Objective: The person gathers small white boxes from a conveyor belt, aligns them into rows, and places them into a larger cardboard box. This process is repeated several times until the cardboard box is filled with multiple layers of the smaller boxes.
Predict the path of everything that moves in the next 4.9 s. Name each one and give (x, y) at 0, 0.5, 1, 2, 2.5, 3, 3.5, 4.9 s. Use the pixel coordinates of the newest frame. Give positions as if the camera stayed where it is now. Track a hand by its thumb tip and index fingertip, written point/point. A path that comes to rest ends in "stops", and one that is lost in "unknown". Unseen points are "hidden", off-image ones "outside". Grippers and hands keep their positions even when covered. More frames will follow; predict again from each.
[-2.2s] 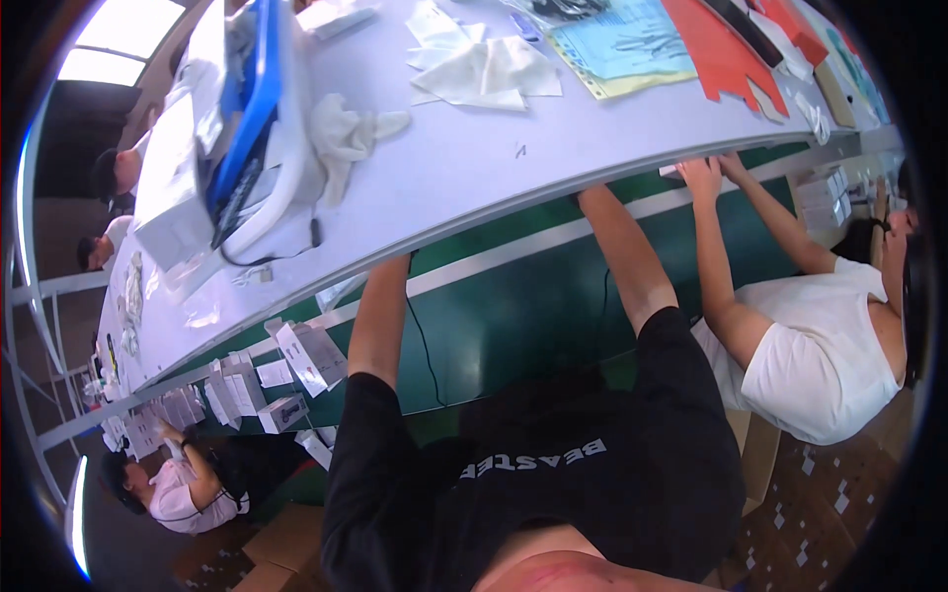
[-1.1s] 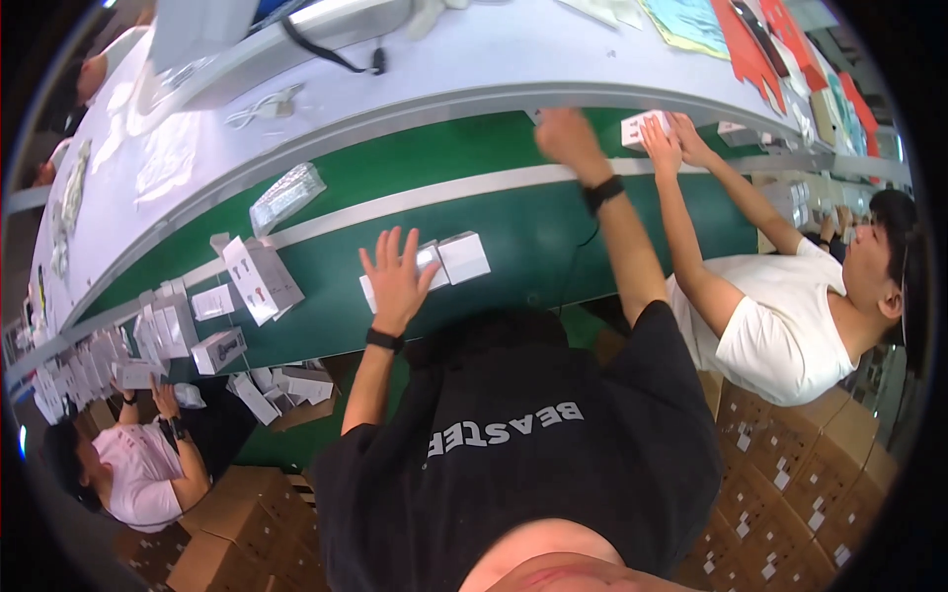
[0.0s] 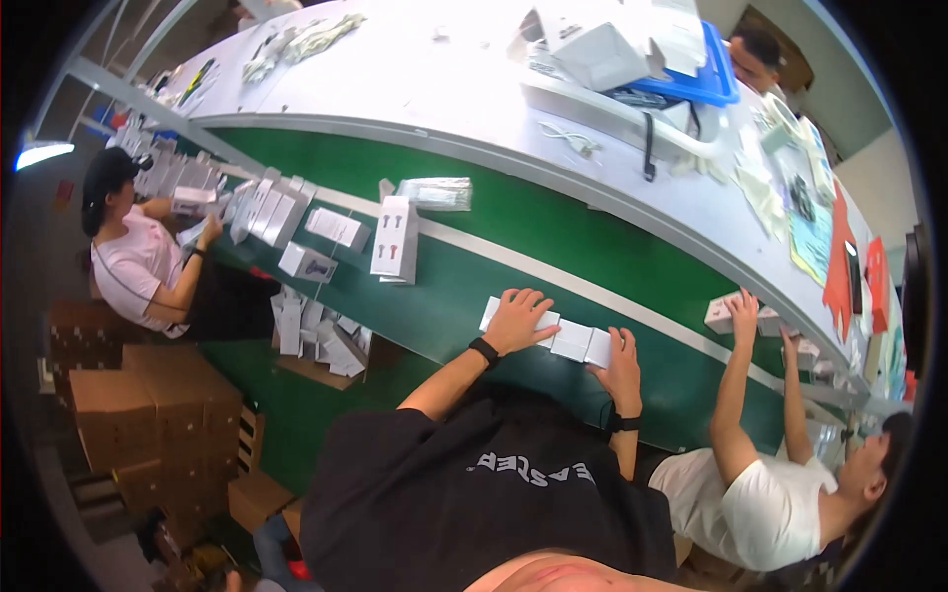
small white box: (496, 315) (499, 298) (500, 292) (500, 299) (517, 291) (526, 284) (478, 487) (482, 472)
small white box: (539, 327) (529, 309) (527, 305) (520, 307) (536, 299) (542, 295) (466, 487) (469, 462)
small white box: (572, 340) (562, 326) (559, 323) (550, 324) (565, 314) (561, 317) (446, 496) (451, 464)
small white box: (601, 349) (587, 337) (592, 337) (583, 338) (594, 332) (581, 342) (427, 507) (433, 468)
small white box: (723, 312) (723, 312) (718, 288) (654, 364) (627, 380) (582, 431) (390, 587) (430, 518)
left hand: (556, 326)/(550, 301) (506, 289)/(502, 277) (510, 283)/(503, 272) (495, 317)/(508, 276) (507, 312)/(533, 271) (516, 293)/(552, 272) (476, 465)/(491, 497) (474, 465)/(476, 480)
right hand: (593, 368)/(613, 327) (580, 355)/(601, 322) (714, 295)/(730, 278) (612, 370)/(619, 337) (603, 365)/(617, 327) (577, 379)/(601, 364) (403, 513)/(421, 536) (425, 463)/(428, 477)

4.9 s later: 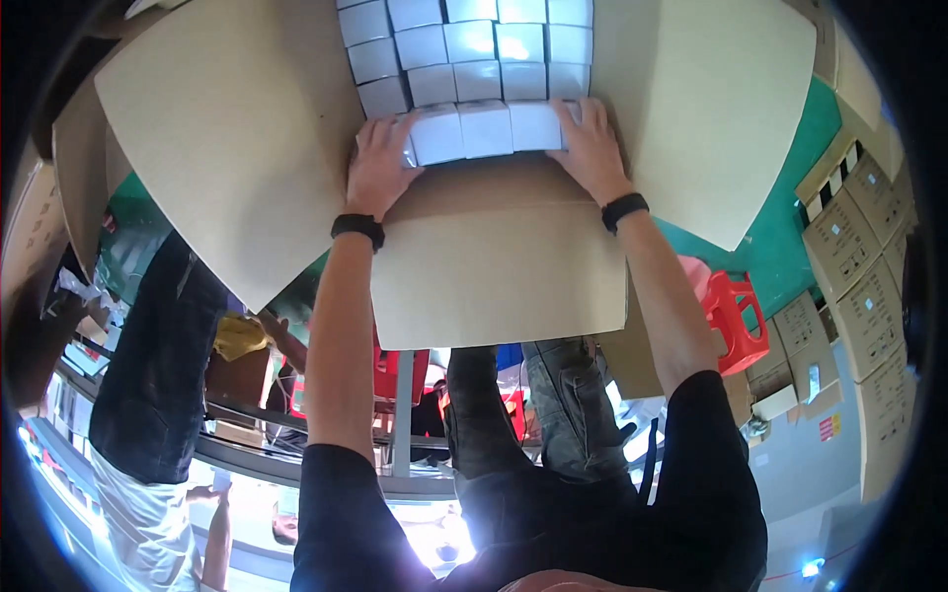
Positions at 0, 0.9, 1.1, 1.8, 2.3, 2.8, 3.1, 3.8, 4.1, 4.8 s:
small white box: (573, 490) (573, 490) (573, 490) (573, 490) (573, 490) (573, 490) (573, 490) (572, 484) (543, 517) (413, 519)
small white box: hidden (310, 486) (310, 486) (310, 486) (310, 486) (326, 482) (343, 502) (395, 508) (395, 513) (389, 523)
small white box: hidden hidden (281, 500) (281, 500) (274, 449) (310, 481) (328, 504) (381, 522) (383, 528) (369, 532)
left hand: (420, 162)/(412, 110) (459, 439)/(460, 428) (469, 428)/(464, 427) (449, 417)/(445, 423) (529, 391)/(537, 380) (497, 385)/(503, 372) (569, 463)/(573, 466) (576, 490)/(595, 477) (550, 524)/(568, 508) (403, 520)/(412, 517)
right hand: (553, 145)/(555, 100) (580, 185)/(577, 176) (516, 218)/(518, 206) (299, 500)/(296, 507) (271, 448)/(273, 449) (321, 480)/(322, 470) (329, 495)/(327, 500) (374, 506)/(366, 511) stops

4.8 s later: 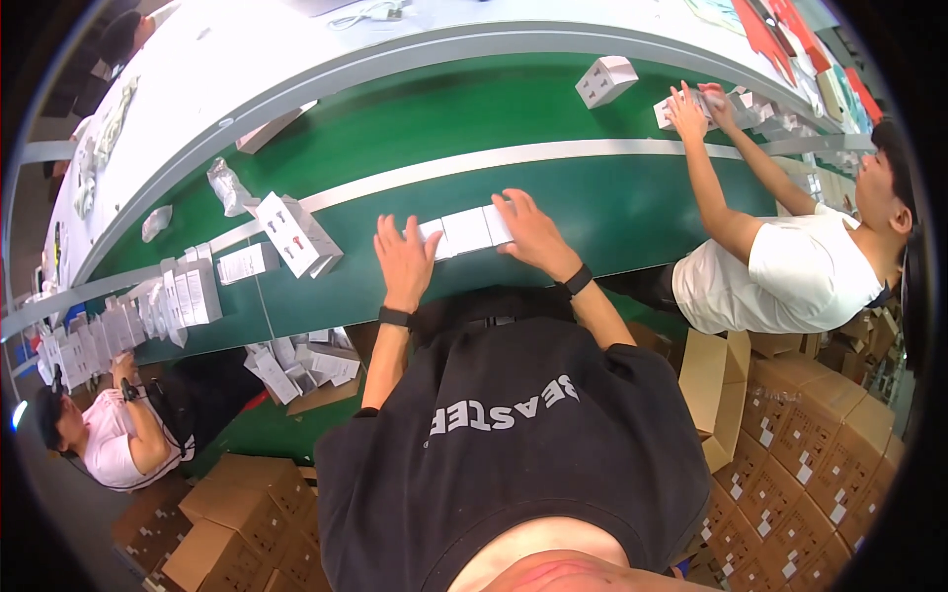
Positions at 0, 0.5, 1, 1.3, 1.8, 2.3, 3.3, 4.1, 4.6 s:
small white box: (430, 240) (417, 245) (421, 244) (420, 245) (426, 237) (396, 240) (388, 245) (398, 238) (420, 242)
small white box: (465, 231) (463, 232) (467, 231) (467, 232) (460, 229) (432, 232) (428, 236) (426, 232) (438, 247)
small white box: (499, 223) (505, 222) (505, 222) (505, 222) (501, 221) (473, 221) (469, 226) (466, 222) (476, 267)
small white box: (606, 80) (591, 82) (574, 96) (545, 206) (536, 218) (511, 218) (513, 223) (507, 220) (506, 293)
small white box: hidden (663, 103) (663, 103) (663, 103) (663, 103) (663, 103) (559, 117) (550, 213) (550, 337)
left hand: (442, 230)/(418, 209) (467, 230)/(456, 204) (469, 224)/(456, 197) (472, 226)/(456, 199) (446, 259)/(436, 212) (428, 255)/(408, 214) (426, 257)/(406, 217) (413, 264)/(406, 211) (412, 255)/(444, 218)
right hand: (495, 252)/(492, 194) (579, 94)/(579, 67) (573, 112)/(566, 77) (559, 224)/(548, 178) (536, 244)/(531, 197) (514, 246)/(504, 196) (567, 141)/(577, 98) (537, 239)/(524, 191) (519, 324)/(535, 303)

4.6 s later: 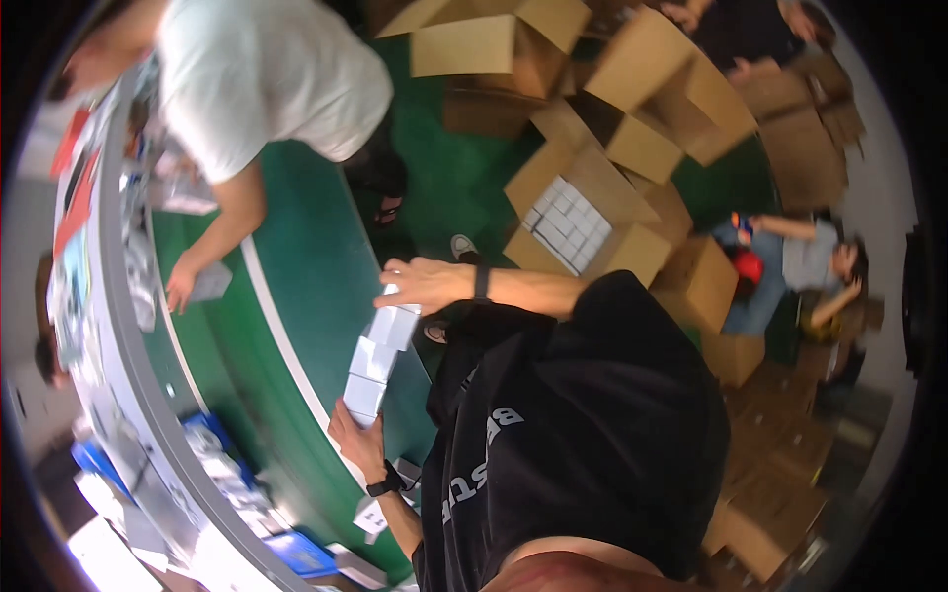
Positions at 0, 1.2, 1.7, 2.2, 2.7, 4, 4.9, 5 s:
small white box: (355, 420) (570, 196) (575, 180) (571, 181) hidden hidden hidden hidden
small white box: (363, 398) (572, 206) (580, 189) (576, 193) hidden hidden hidden hidden
small white box: (373, 361) (590, 221) (596, 202) (592, 209) hidden hidden hidden hidden
small white box: (391, 327) (609, 239) (613, 217) (608, 222) hidden hidden hidden hidden
small white box: (400, 299) (632, 225) (633, 209) (627, 213) hidden hidden hidden hidden
left hand: (378, 415)/(338, 399) (564, 208)/(580, 192) (567, 190)/(583, 177) (558, 197)/(570, 179) (469, 285)/(465, 275) (454, 381)/(433, 381) (261, 366)/(241, 383) (265, 365)/(245, 383)
right hand: (414, 312)/(384, 307) (613, 256)/(626, 236) (618, 231)/(628, 212) (608, 233)/(622, 221) (559, 325)/(559, 317) (215, 307)/(203, 313) (229, 306)/(219, 313) (236, 316)/(223, 324)

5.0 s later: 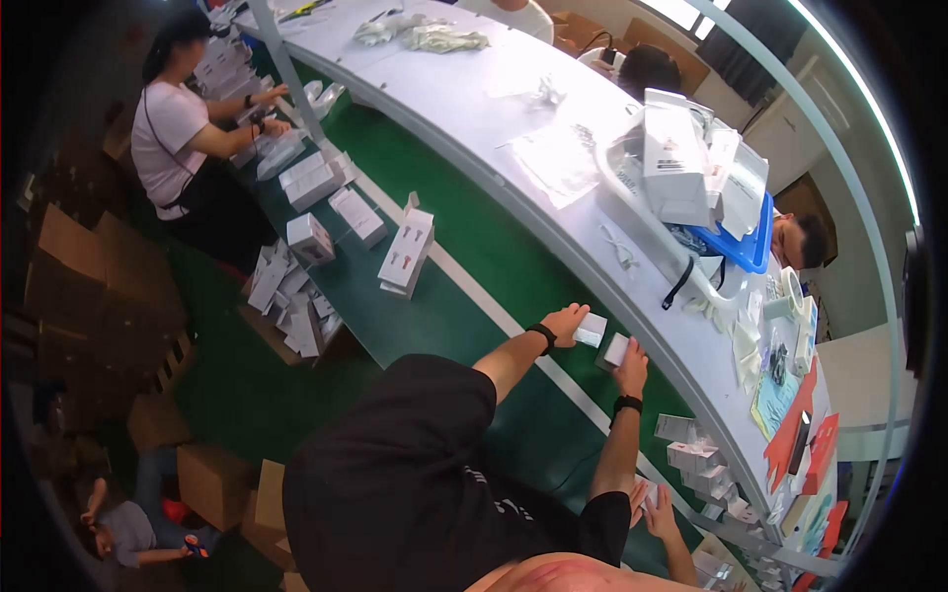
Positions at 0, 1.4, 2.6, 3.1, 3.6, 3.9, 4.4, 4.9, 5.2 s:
small white box: (310, 240) (313, 239) (402, 338) (437, 364) (426, 334) (450, 322) (460, 331) (464, 333) (455, 333)
small white box: (591, 330) (467, 346) stops
small white box: (613, 351) (489, 371) stops
small white box: hidden (581, 424) (581, 424) (581, 424) (576, 425) (579, 411) (578, 407) (537, 398) (509, 384)
small white box: hidden hidden hidden (603, 446) (614, 456) (593, 443) (598, 435) (565, 420) (534, 415)
left hand: (578, 339)/(593, 313) (306, 238)/(322, 216) (411, 329)/(387, 291) (419, 377)/(443, 334) (397, 336)/(418, 301) (425, 320)/(453, 289) (429, 334)/(472, 306) (440, 345)/(472, 312) (429, 344)/(464, 315)
right hand: (619, 367)/(630, 354) (473, 390)/(495, 359) (476, 389)/(504, 364) (475, 384)/(504, 364) (597, 437)/(614, 407) (602, 449)/(616, 405) (585, 439)/(606, 402) (543, 421)/(564, 394) (513, 420)/(537, 384)

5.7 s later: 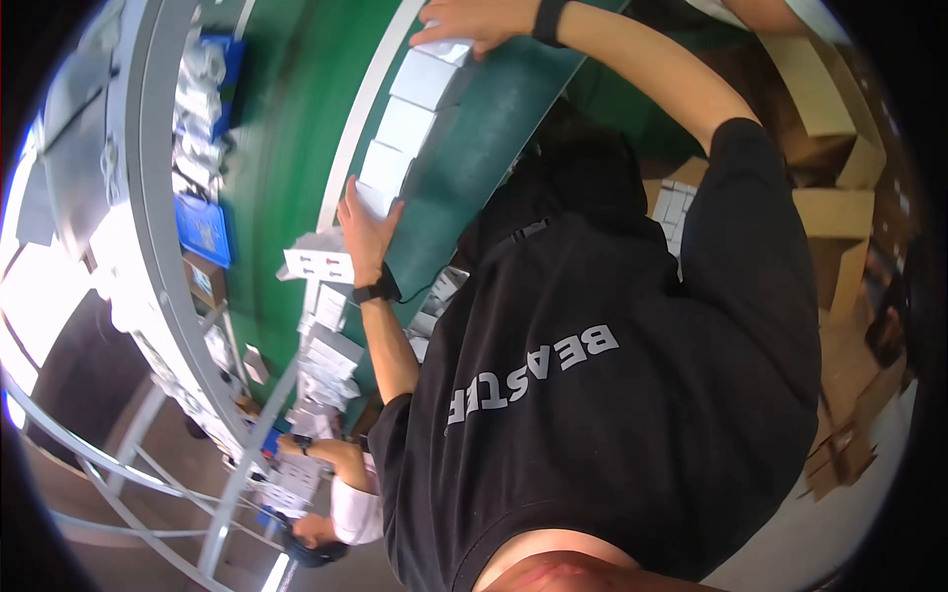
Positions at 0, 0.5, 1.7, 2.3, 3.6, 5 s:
small white box: (372, 200) (369, 208) (706, 213) (709, 204) hidden hidden
small white box: (385, 169) (385, 180) (709, 236) (708, 229) hidden hidden
small white box: (404, 127) (406, 140) (702, 256) (702, 247) hidden hidden
small white box: (424, 81) (425, 96) (692, 272) (692, 261) hidden hidden
small white box: (443, 47) (448, 64) (702, 292) (700, 280) hidden hidden
small white box: hidden hidden hidden hidden (451, 11) (443, 91)
small white box: hidden hidden hidden hidden outside (455, 48)
left hand: (404, 210)/(354, 179) (402, 201)/(352, 180) (691, 213)/(712, 219) (681, 203)/(705, 206) (465, 221)/(458, 209) (459, 113)/(416, 75)
right hand: (462, 64)/(399, 52) (469, 91)/(417, 73) (675, 277)/(696, 278) (672, 264)/(692, 273) (534, 68)/(529, 42) (443, 51)/(433, 21)

